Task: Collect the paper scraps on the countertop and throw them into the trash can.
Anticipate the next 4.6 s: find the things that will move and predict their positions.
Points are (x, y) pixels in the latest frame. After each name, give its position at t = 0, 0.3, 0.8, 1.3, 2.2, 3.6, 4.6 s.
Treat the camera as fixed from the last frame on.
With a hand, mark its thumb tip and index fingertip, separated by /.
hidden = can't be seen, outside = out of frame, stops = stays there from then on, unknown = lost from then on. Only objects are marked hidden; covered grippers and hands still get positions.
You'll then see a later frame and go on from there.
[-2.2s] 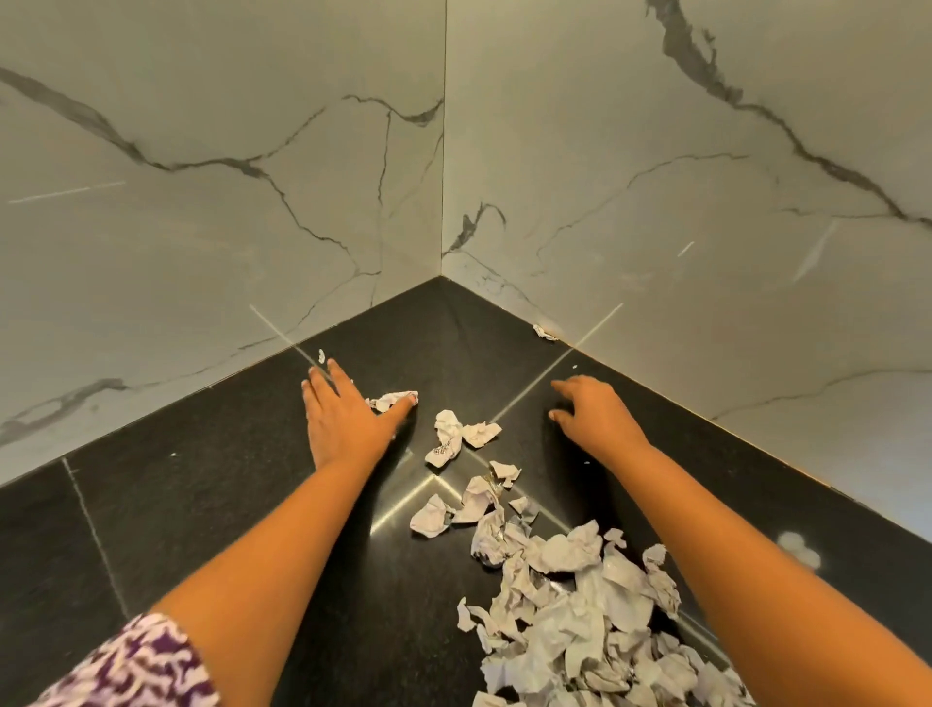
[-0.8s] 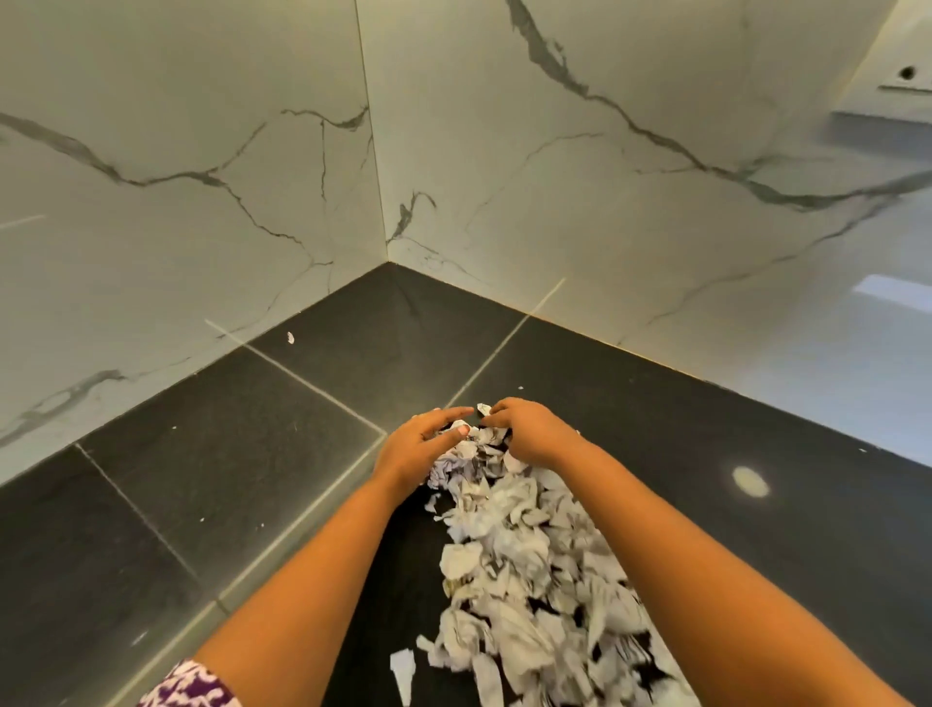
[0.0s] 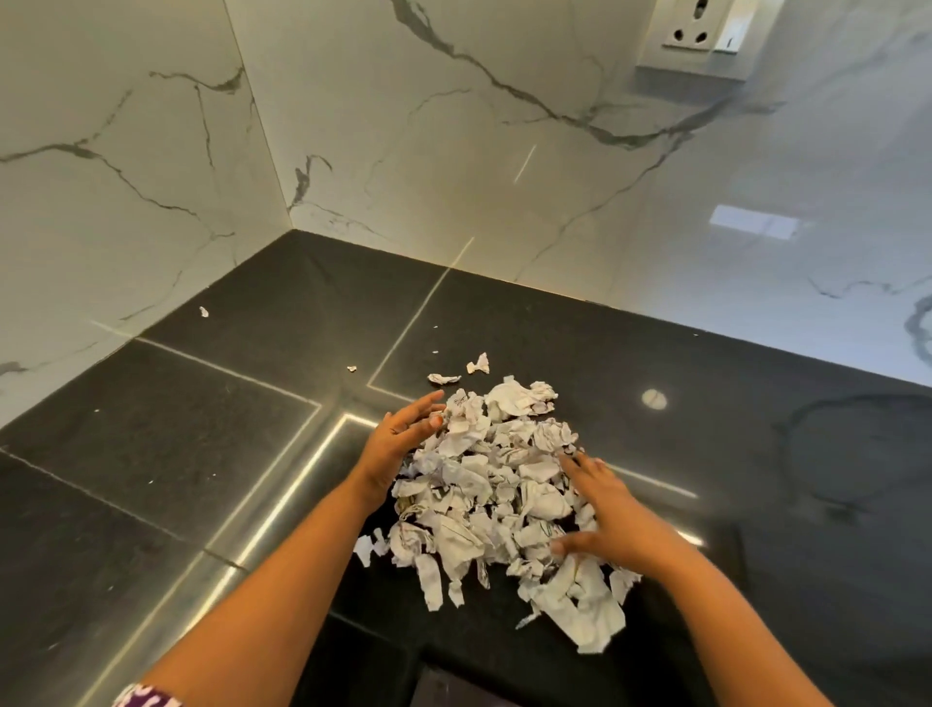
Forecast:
large bunch of white paper scraps: (495, 488) (500, 492) (506, 470) (508, 444) (500, 451) (518, 419) (547, 495)
left hand: (449, 426)/(451, 396) (455, 469)/(445, 401) (479, 517)/(444, 440) (497, 426)/(472, 381) (519, 513)/(434, 416) (516, 452)/(502, 414) (543, 529)/(529, 475)
right hand: (549, 548)/(559, 443) (582, 545)/(601, 436) (554, 545)/(559, 479) (543, 435)/(543, 400) (507, 452)/(487, 405) (524, 459)/(516, 428) (545, 540)/(543, 501)

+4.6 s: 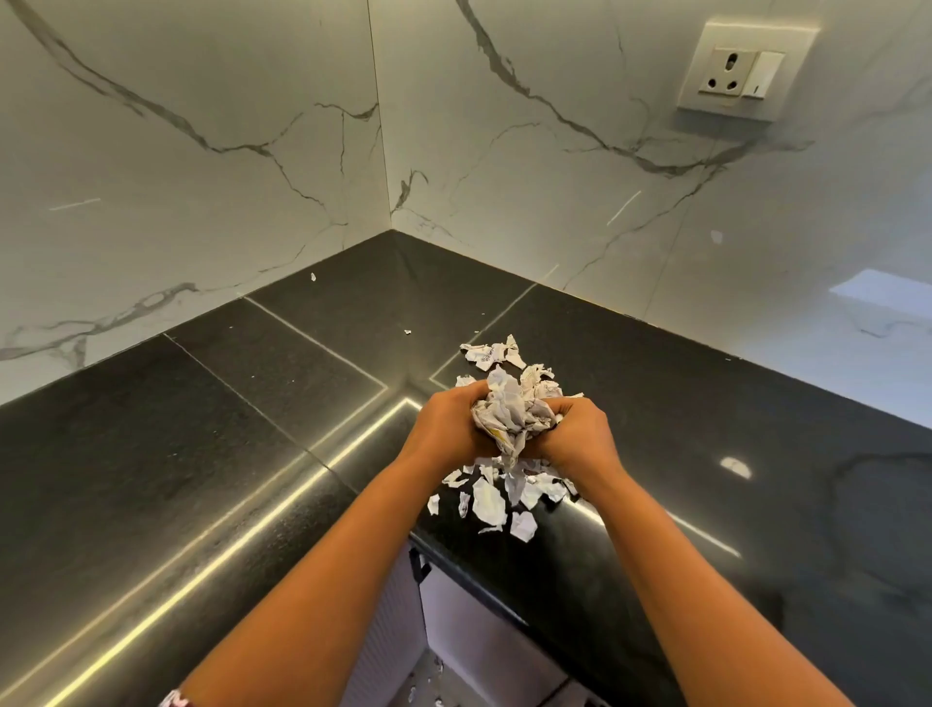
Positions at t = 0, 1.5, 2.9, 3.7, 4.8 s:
large bunch of white paper scraps: (513, 413) outside outside outside hidden
left hand: (510, 448)/(508, 405) outside outside outside (431, 633)/(441, 617)
right hand: (505, 448)/(511, 421) outside outside outside (520, 640)/(504, 610)

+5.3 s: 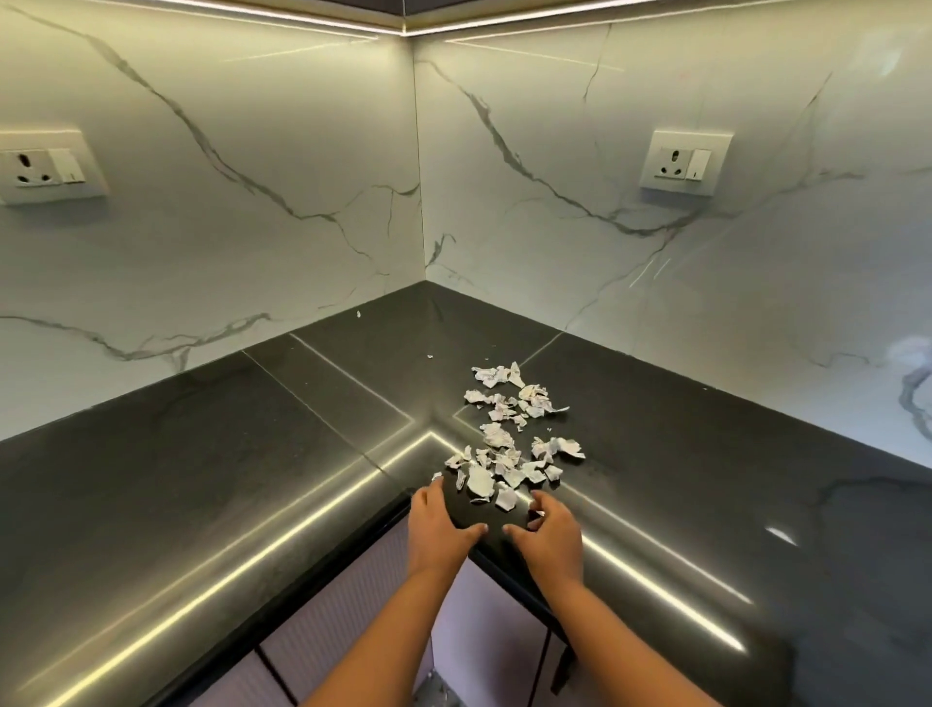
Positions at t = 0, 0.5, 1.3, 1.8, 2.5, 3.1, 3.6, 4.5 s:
medium bunch of white paper scraps: (510, 437) (507, 441) (516, 430) (507, 423) (495, 441) (494, 457) (495, 436) (488, 430)
left hand: (489, 525)/(439, 471) (492, 471)/(484, 426) (488, 435)/(489, 384) (487, 403)/(478, 367) (502, 372)/(497, 348) (486, 359)/(481, 348) (470, 379)/(484, 365) (467, 436)/(467, 359)
right hand: (500, 526)/(526, 492) (490, 481)/(496, 450) (521, 472)/(550, 428) (522, 399)/(533, 381) (511, 376)/(519, 376) (474, 373)/(477, 360) (525, 407)/(540, 382) (490, 424)/(508, 371)

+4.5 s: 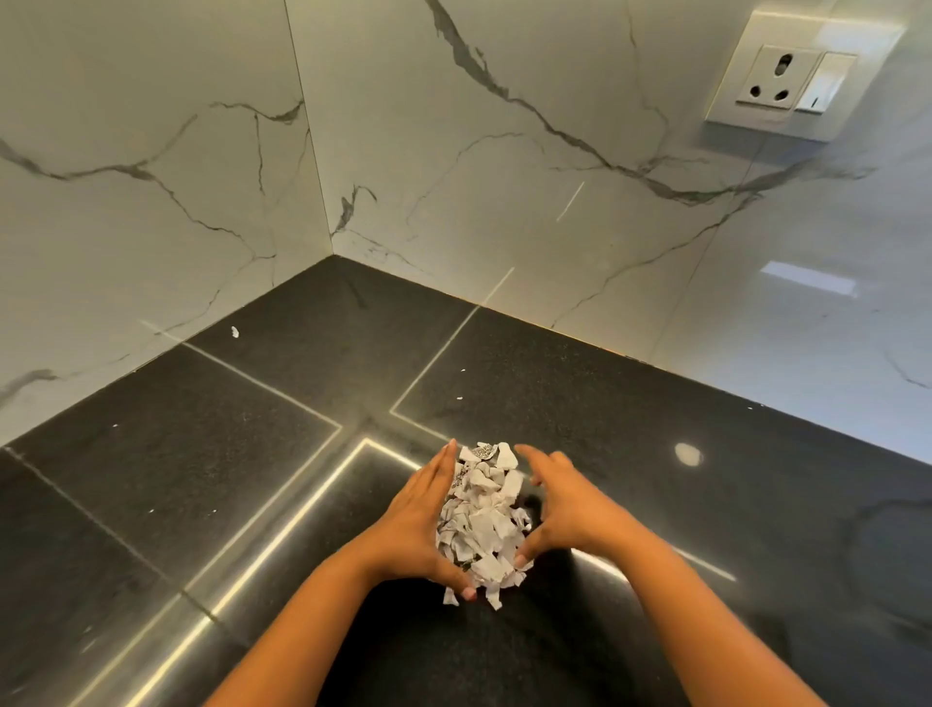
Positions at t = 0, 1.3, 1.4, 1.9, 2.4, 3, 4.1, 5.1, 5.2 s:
medium bunch of white paper scraps: (482, 518) (483, 515) (487, 513) (517, 527) outside outside outside outside outside
left hand: (478, 593)/(450, 439) (478, 519)/(480, 488) (479, 510)/(483, 486) (497, 520)/(503, 494) outside outside outside outside outside
right hand: (511, 561)/(513, 441) (489, 538)/(488, 519) (495, 534)/(493, 519) (528, 558)/(514, 531) outside outside outside outside outside

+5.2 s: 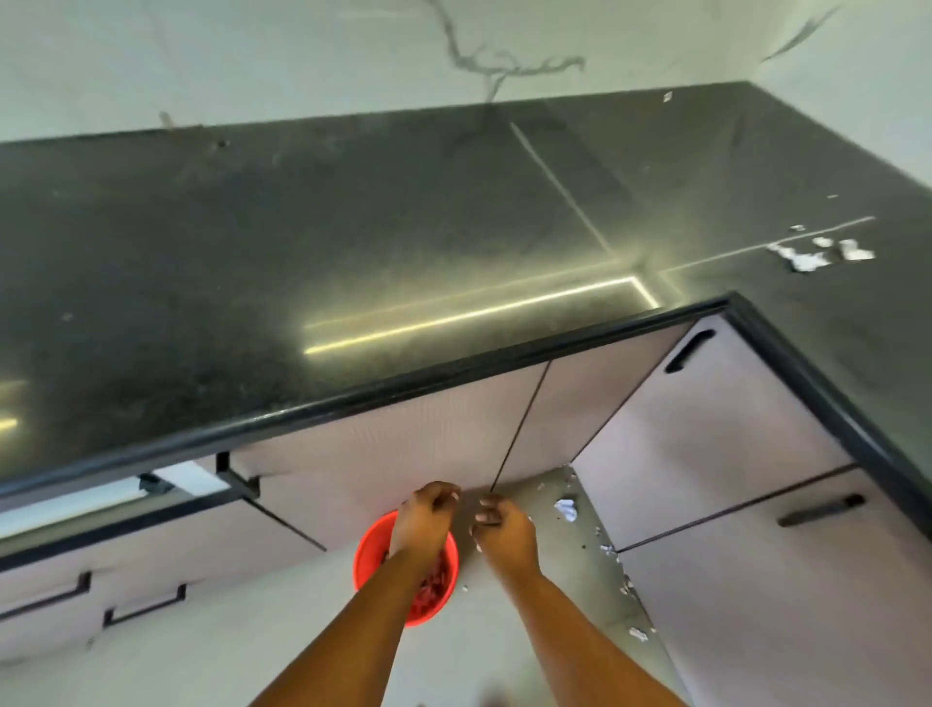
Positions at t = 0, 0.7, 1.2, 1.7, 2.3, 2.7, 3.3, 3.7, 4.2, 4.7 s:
small bunch of white paper scraps: (815, 255) (815, 255) (815, 255) (819, 255) (816, 252) (827, 238) (818, 247) (816, 249) (804, 265) (810, 240)
left hand: (451, 503)/(464, 495) (767, 327)/(773, 331) (799, 312)/(765, 269) (812, 267)/(789, 204) (841, 258)/(817, 182) (844, 257)/(809, 169) (841, 258)/(814, 183) (837, 257)/(836, 210) (782, 269)/(773, 227) (784, 249)/(784, 252)
right hand: (479, 533)/(471, 508) (809, 365)/(802, 347) (821, 327)/(859, 311) (840, 263)/(884, 263) (853, 218)/(852, 208) (835, 178)/(852, 177) (813, 225)/(799, 218) (834, 248)/(834, 233) (831, 302)/(863, 273) (799, 265)/(816, 242)

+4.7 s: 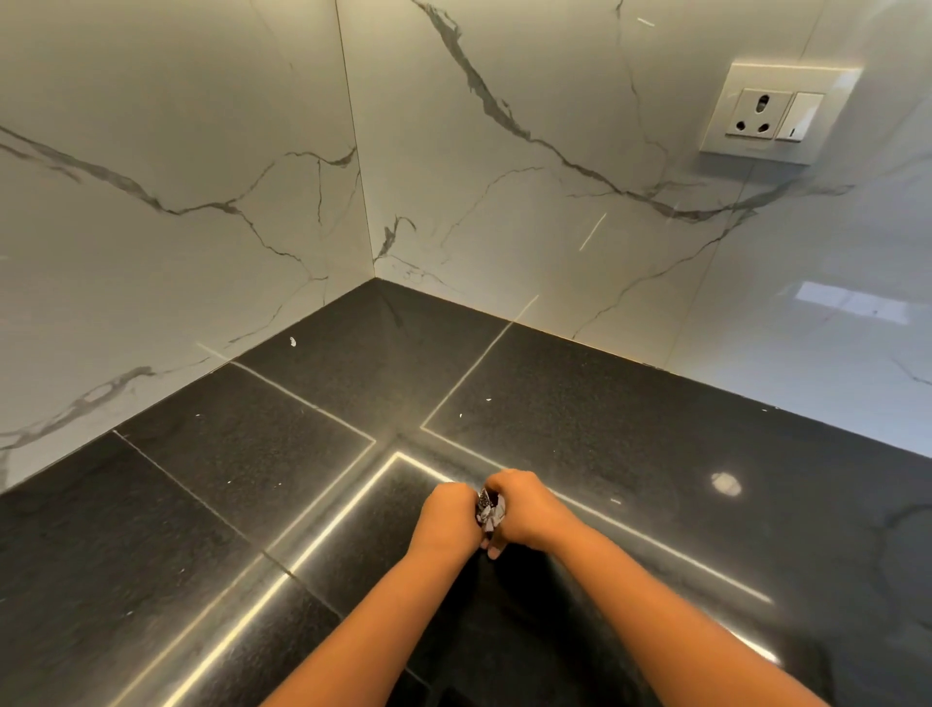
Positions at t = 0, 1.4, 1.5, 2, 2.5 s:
small bunch of white paper scraps: (489, 512) outside outside outside outside
left hand: (472, 530)/(475, 533) outside outside outside outside
right hand: (495, 555)/(494, 521) outside outside outside outside

